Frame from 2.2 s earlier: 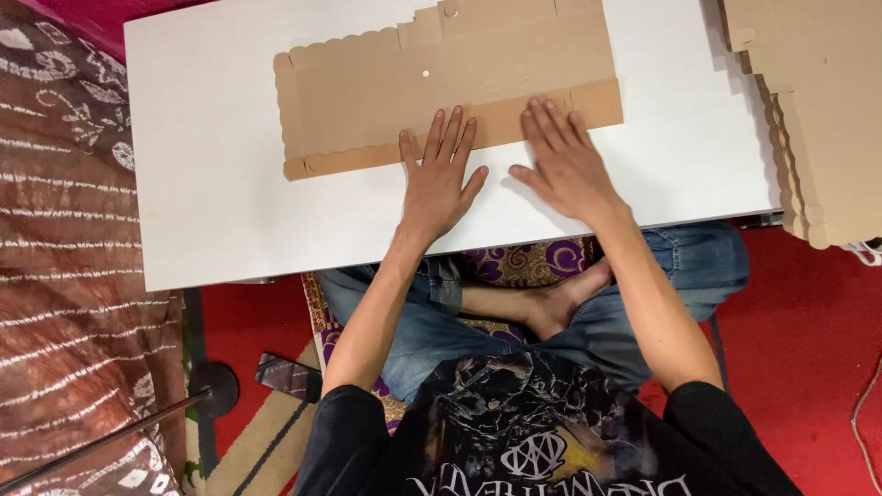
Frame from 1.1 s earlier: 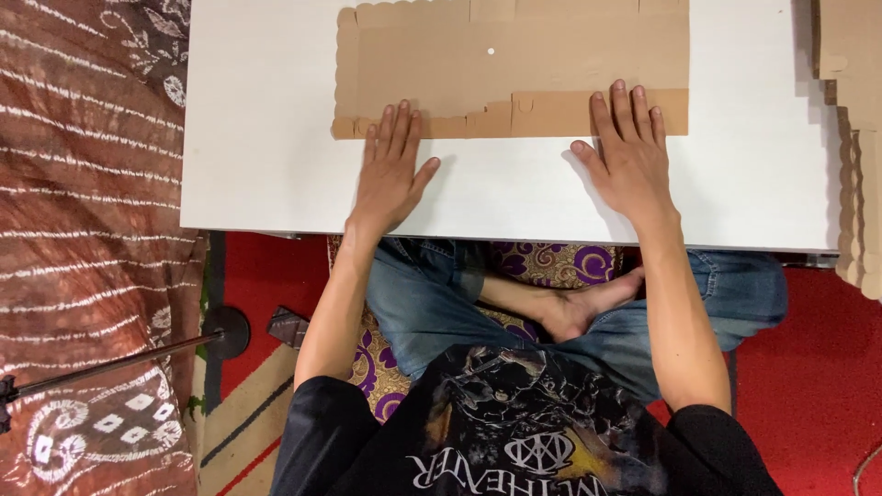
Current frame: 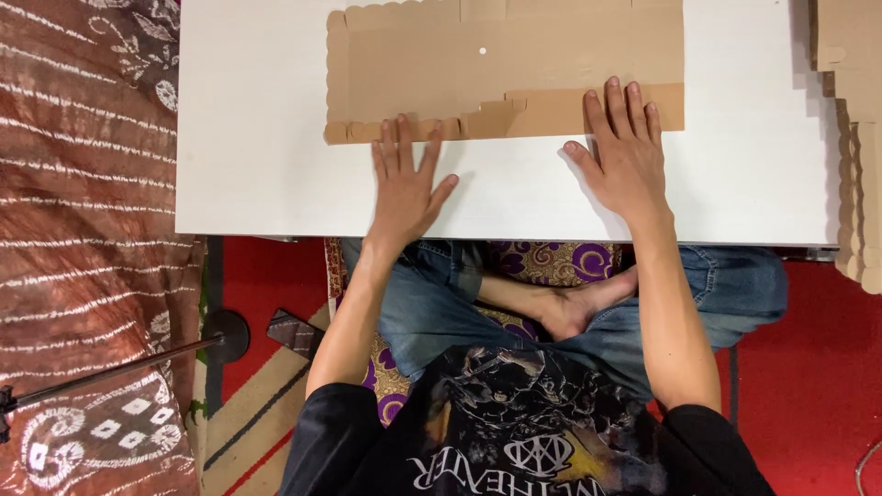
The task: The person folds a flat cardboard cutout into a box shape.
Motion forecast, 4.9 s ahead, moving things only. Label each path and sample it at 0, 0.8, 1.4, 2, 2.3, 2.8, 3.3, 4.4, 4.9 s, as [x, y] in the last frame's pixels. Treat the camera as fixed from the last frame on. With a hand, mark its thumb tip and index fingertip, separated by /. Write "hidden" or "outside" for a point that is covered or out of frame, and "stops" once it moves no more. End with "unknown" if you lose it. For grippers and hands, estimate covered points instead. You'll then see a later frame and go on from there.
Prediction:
flat brown cardboard box cutout: [507, 66] [505, 65] [509, 63] [511, 64] [525, 68] [561, 124] [582, 122] [587, 126] [571, 126]
left hand: [454, 175]/[437, 125] [472, 175]/[466, 131] [471, 175]/[465, 130] [468, 170]/[460, 124] [464, 146]/[455, 102] [481, 132]/[480, 86] [494, 95]/[510, 56] [529, 139]/[542, 80] [507, 185]/[538, 159]
right hand: [567, 144]/[590, 92] [478, 174]/[478, 130] [510, 173]/[515, 119] [592, 161]/[610, 106] [576, 215]/[592, 161] [525, 290]/[536, 248] [515, 266]/[519, 225] [536, 258]/[540, 216] [562, 221]/[561, 196]

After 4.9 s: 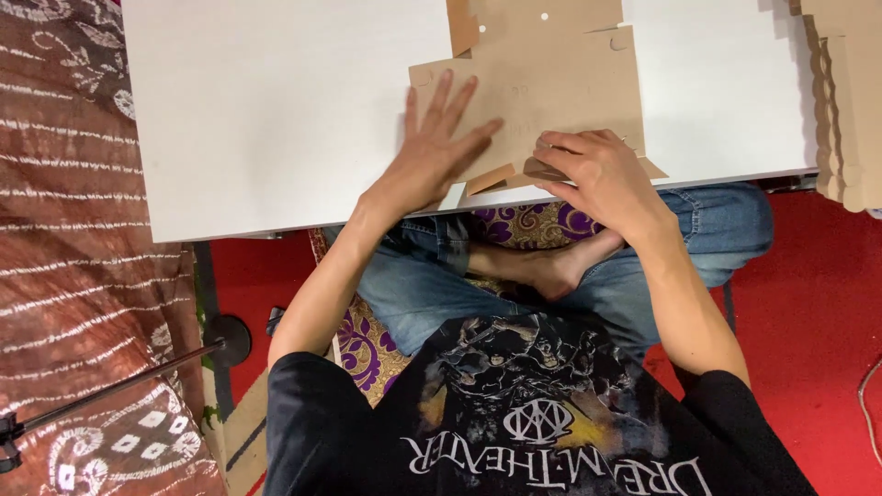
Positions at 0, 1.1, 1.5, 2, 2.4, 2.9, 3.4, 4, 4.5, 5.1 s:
flat brown cardboard box cutout: [537, 83] [528, 77] [517, 73] [517, 73] [519, 75] [514, 58] [518, 60] [519, 61] [524, 73] [523, 73]
left hand: [479, 153]/[507, 122] [438, 158]/[422, 146] [422, 163]/[407, 156] outside outside outside [523, 185]/[522, 127] [493, 187]/[476, 130] [516, 204]/[512, 144] [514, 204]/[502, 141]
right hand: [541, 184]/[536, 158] [556, 154]/[592, 90] [549, 155]/[575, 106] [541, 155]/[572, 112] [541, 152]/[576, 112] [535, 126]/[570, 81] [503, 175]/[523, 114] [484, 187]/[512, 119] [486, 199]/[514, 133] [479, 200]/[512, 130]

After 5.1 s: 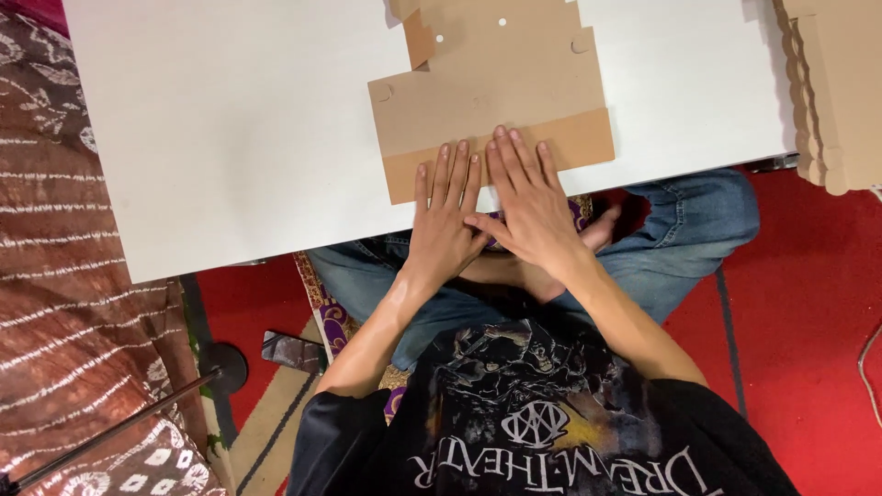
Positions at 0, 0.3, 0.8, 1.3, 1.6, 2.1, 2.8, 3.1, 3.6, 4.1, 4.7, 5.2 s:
left hand: [497, 218]/[478, 156] [480, 216]/[447, 155] [498, 234]/[473, 155] [474, 235]/[438, 158] [462, 234]/[440, 157] [521, 245]/[504, 171] [493, 238]/[467, 174] [482, 238]/[459, 176] [486, 238]/[462, 175] [491, 227]/[482, 162] [460, 224]/[449, 156] [552, 240]/[510, 156]
right hand: [460, 219]/[487, 145] [504, 204]/[534, 133] [480, 226]/[500, 149] [455, 219]/[488, 146] [450, 232]/[468, 156] [492, 221]/[519, 151] [487, 231]/[509, 161] [476, 230]/[509, 157] [505, 222]/[534, 146] [520, 219]/[516, 145] [489, 238]/[455, 159] [523, 206]/[534, 133]

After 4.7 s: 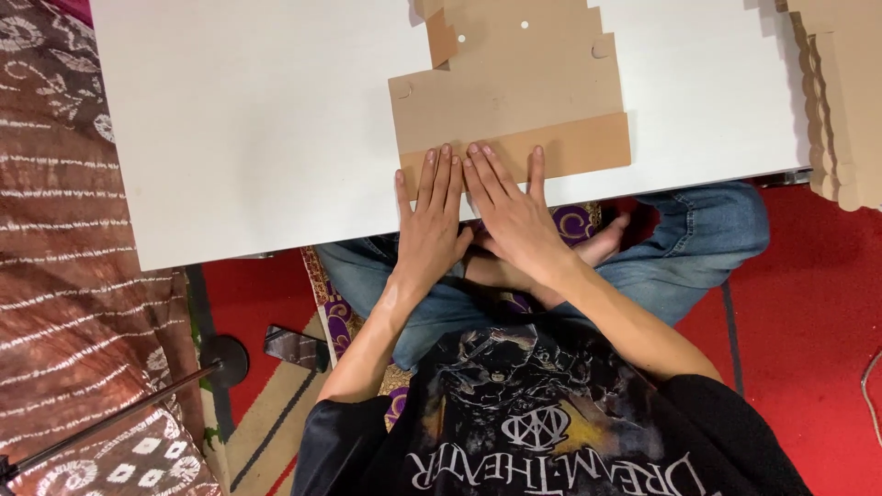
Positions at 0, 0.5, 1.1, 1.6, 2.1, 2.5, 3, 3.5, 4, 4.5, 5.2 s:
left hand: [468, 226]/[460, 158] [560, 245]/[520, 160] [494, 224]/[458, 156] [478, 228]/[462, 159] [502, 231]/[474, 154] [519, 229]/[505, 146] [473, 232]/[456, 152] [485, 230]/[457, 150] [584, 214]/[544, 141] [496, 228]/[446, 156] [501, 226]/[443, 157]
right hand: [496, 241]/[465, 161] [531, 210]/[546, 138] [528, 209]/[546, 136] [501, 230]/[465, 155] [538, 222]/[531, 139] [546, 220]/[531, 138] [499, 232]/[480, 147] [537, 221]/[535, 136] [541, 217]/[535, 139] [512, 229]/[506, 141] [539, 221]/[536, 135]

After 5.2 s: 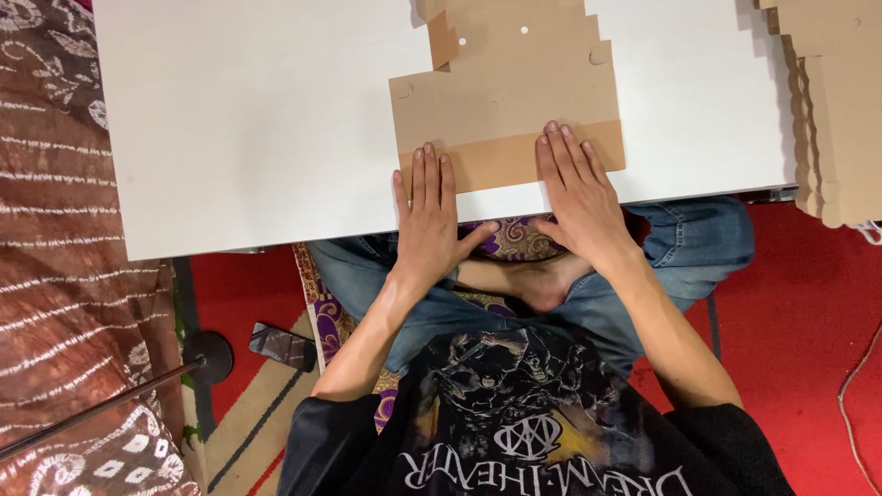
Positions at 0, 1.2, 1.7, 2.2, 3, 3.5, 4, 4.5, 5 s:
left hand: [500, 228]/[446, 156] [486, 232]/[456, 158] [484, 232]/[455, 157] [500, 236]/[485, 161] [497, 238]/[479, 159] [469, 235]/[446, 161] [468, 233]/[447, 159] [525, 246]/[523, 168] [475, 233]/[458, 156]
right hand: [537, 225]/[539, 139] [497, 230]/[465, 155] [543, 221]/[556, 139] [525, 234]/[503, 151] [538, 231]/[525, 148] [491, 249]/[480, 159] [543, 243]/[553, 156] [543, 248]/[532, 159] [493, 248]/[470, 161]

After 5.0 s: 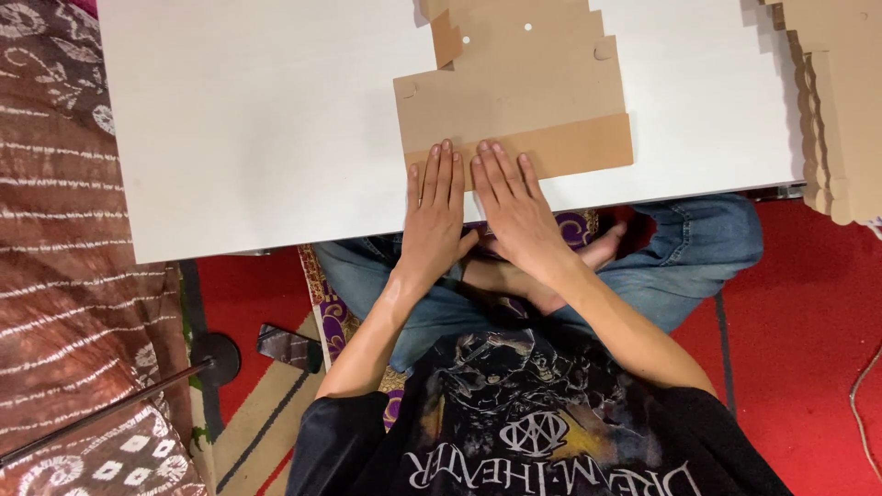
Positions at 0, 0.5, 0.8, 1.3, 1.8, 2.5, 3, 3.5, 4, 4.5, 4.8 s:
left hand: [478, 232]/[460, 155] [511, 236]/[457, 153] [555, 226]/[512, 153] [495, 225]/[451, 156] [493, 224]/[453, 156] [619, 210]/[574, 135] [505, 212]/[460, 154] [508, 209]/[463, 154] [595, 201]/[550, 137] [501, 208]/[458, 153] [506, 218]/[455, 154]
right hand: [495, 247]/[473, 159] [546, 229]/[551, 139] [523, 223]/[520, 145] [533, 225]/[551, 136] [501, 243]/[480, 155] [546, 221]/[555, 140] [533, 230]/[548, 137] [502, 233]/[489, 151] [548, 224]/[555, 141] [537, 228]/[554, 138] [502, 231]/[488, 144]

